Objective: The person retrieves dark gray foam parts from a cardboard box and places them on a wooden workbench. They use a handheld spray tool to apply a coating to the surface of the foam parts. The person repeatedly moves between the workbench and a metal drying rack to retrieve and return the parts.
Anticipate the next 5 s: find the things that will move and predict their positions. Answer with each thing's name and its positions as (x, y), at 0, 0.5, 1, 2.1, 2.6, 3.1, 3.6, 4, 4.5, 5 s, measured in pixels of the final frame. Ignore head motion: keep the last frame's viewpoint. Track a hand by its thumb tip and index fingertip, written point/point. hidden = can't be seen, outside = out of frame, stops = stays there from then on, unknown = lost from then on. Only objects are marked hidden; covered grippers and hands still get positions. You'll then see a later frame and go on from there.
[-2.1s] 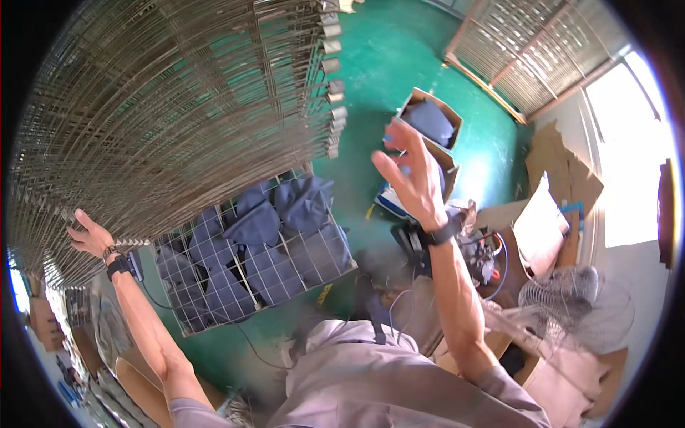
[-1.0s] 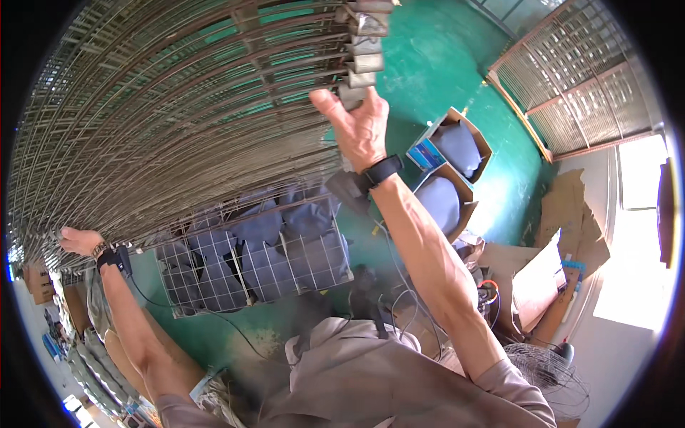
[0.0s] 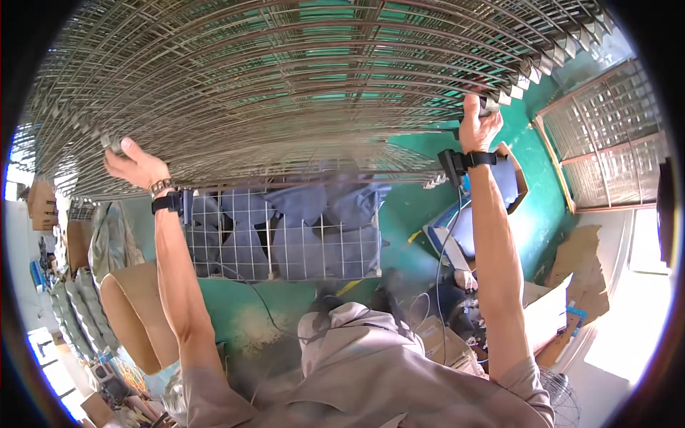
metal wire drying rack: (289, 139) (272, 122) (256, 119) (208, 138) stops
hinged wire mesh shelf: hidden hidden hidden (236, 160) (242, 166) (253, 173) (247, 213) (243, 191) (224, 160) (212, 178)
left hand: (124, 138)/(107, 148) (121, 141)/(103, 152) (128, 130)/(103, 146) (145, 183)/(148, 181) (152, 179)/(157, 183) (178, 196)/(183, 199) (194, 230)/(193, 231) (150, 211)/(173, 211) (129, 182)/(160, 171) (166, 212)/(180, 215)
right hand: (466, 90)/(473, 92) (455, 80)/(454, 79) (409, 279)/(422, 263) (364, 364)/(361, 364) (338, 366)/(334, 364) (337, 372)/(334, 369) (338, 377)/(335, 377) (333, 376)/(331, 375) (322, 387)/(320, 384) (318, 400)/(320, 396)

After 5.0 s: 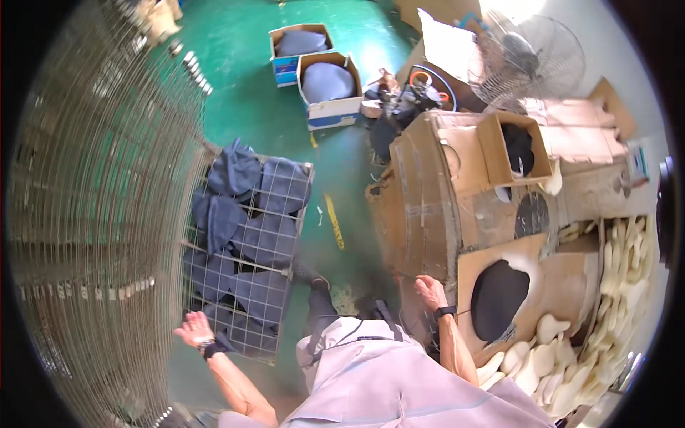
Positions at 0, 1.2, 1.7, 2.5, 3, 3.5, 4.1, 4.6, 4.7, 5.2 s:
silver spray gun with green collar: hidden (498, 328) (511, 350) (484, 405) (483, 408) (483, 406) (497, 407) (493, 406) (486, 405) (484, 418)
left hand: (174, 327)/(184, 319) (345, 291)/(347, 289) (327, 302)/(321, 299) (355, 239)/(355, 237) (358, 258)/(356, 253) (470, 296)/(485, 291) (473, 286)/(488, 277) (477, 276)/(493, 268) (474, 273)/(488, 266) (360, 248)/(359, 241)
right hand: (418, 282)/(418, 279) (479, 340)/(487, 337) (499, 356)/(506, 356) (473, 411)/(494, 403) (474, 411)/(494, 403) (475, 407)/(492, 401) (487, 407)/(507, 402) (484, 408)/(501, 401) (477, 410)/(496, 400) (476, 418)/(494, 412)

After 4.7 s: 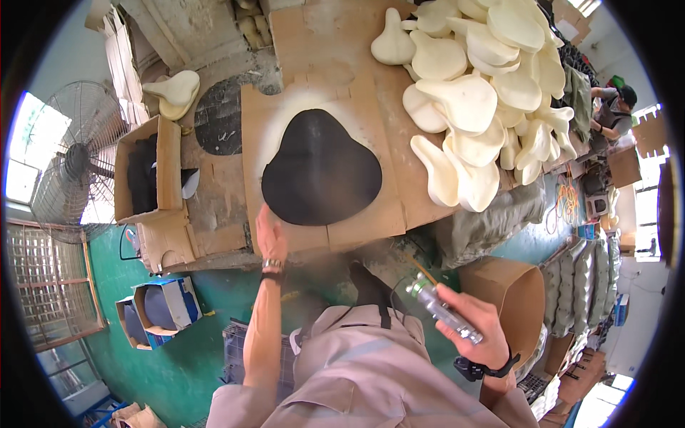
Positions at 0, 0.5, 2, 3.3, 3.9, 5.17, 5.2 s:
silver spray gun with green collar: (443, 310) (476, 302) (457, 305) (453, 333) (479, 316) (410, 257) (405, 260)
dark gray saddle-shaped foam sheet: (321, 171) (321, 171) (321, 171) (321, 171) (321, 173) (223, 187) (216, 195)
left hand: (277, 225)/(268, 205) (278, 320)/(274, 316) (283, 307)/(280, 305) (284, 294)/(283, 289) (285, 214)/(274, 206) (213, 265)/(211, 240) (213, 280)/(210, 257)
right hand: (444, 324)/(444, 287) (466, 317)/(476, 279) (449, 321)/(456, 283) (454, 341)/(456, 306) (469, 333)/(477, 299) (409, 276)/(395, 241) (405, 279)/(390, 243)

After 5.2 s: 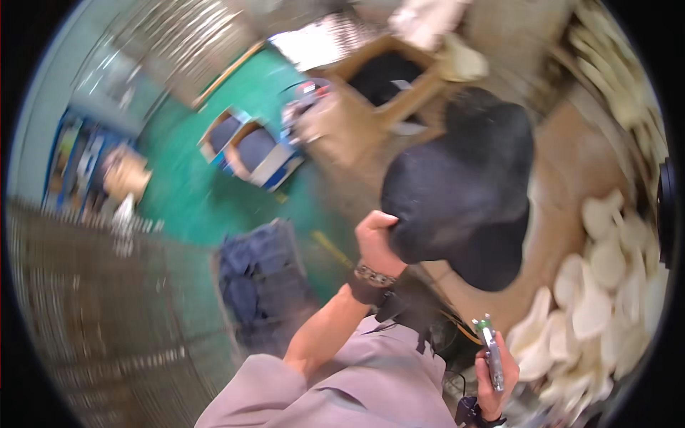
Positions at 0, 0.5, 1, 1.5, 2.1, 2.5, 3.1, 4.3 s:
silver spray gun with green collar: (491, 353) (395, 319) (297, 298) (303, 319) (295, 340) (290, 351) (415, 373) (481, 405)
dark gray saddle-shaped foam sheet: (458, 182) (273, 291) (250, 304) (259, 349) (242, 356) (250, 349) (250, 349) hidden
left hand: (380, 220)/(402, 207) (273, 306)/(278, 299) (266, 322)/(268, 324) (268, 363)/(268, 360) (247, 373)/(246, 368) (283, 346)/(286, 345) (327, 337)/(327, 335) (334, 294)/(335, 287)
right hand: (478, 363)/(496, 335) (388, 327)/(391, 301) (294, 309)/(298, 289) (304, 329)/(299, 310) (296, 349)/(294, 333) (291, 358)/(289, 343) (411, 385)/(418, 364) (467, 414)/(499, 394)

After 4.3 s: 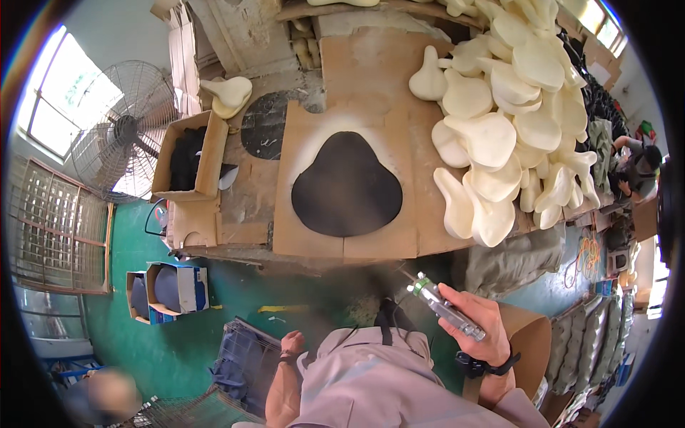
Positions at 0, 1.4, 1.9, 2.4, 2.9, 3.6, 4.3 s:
silver spray gun with green collar: (444, 307) (478, 293) (469, 285) (465, 301) (462, 312) (472, 308) (479, 317)
left hand: (301, 334)/(299, 329) (331, 233)/(333, 209) (297, 308)/(295, 295) (299, 343)/(298, 341) (296, 324)/(296, 319) (295, 324)/(296, 321) (312, 229)/(303, 221)
right hand: (446, 324)/(444, 286) (472, 305)/(480, 271) (462, 300)/(470, 265) (461, 316)/(465, 281) (461, 325)/(464, 289) (469, 321)/(476, 286) (472, 335)/(476, 300)

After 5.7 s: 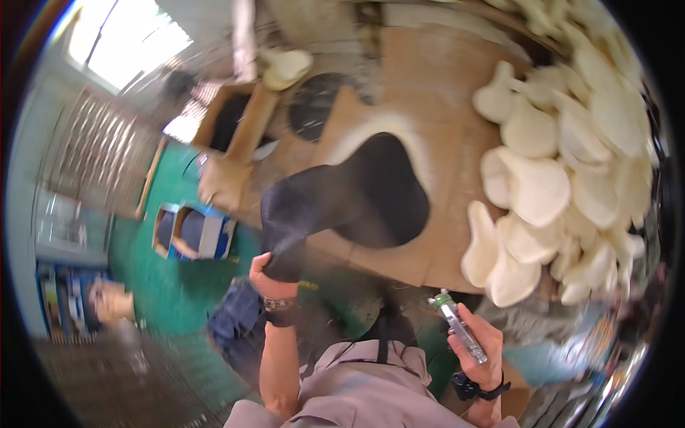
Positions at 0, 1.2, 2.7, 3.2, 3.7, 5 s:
silver spray gun with green collar: (458, 325) (262, 411) (395, 376) (461, 372) (412, 361) (443, 348)
dark gray saddle-shaped foam sheet: (305, 209) outside hidden hidden hidden hidden
left hand: (266, 254)/(280, 239) outside (322, 379)/(322, 380) (301, 328)/(302, 323) (296, 333)/(296, 330) (300, 320)/(300, 312)
right hand: (452, 341)/(461, 307) (266, 418)/(262, 405) (395, 386)/(397, 363) (450, 380)/(472, 353) (411, 374)/(417, 342) (431, 357)/(454, 328)

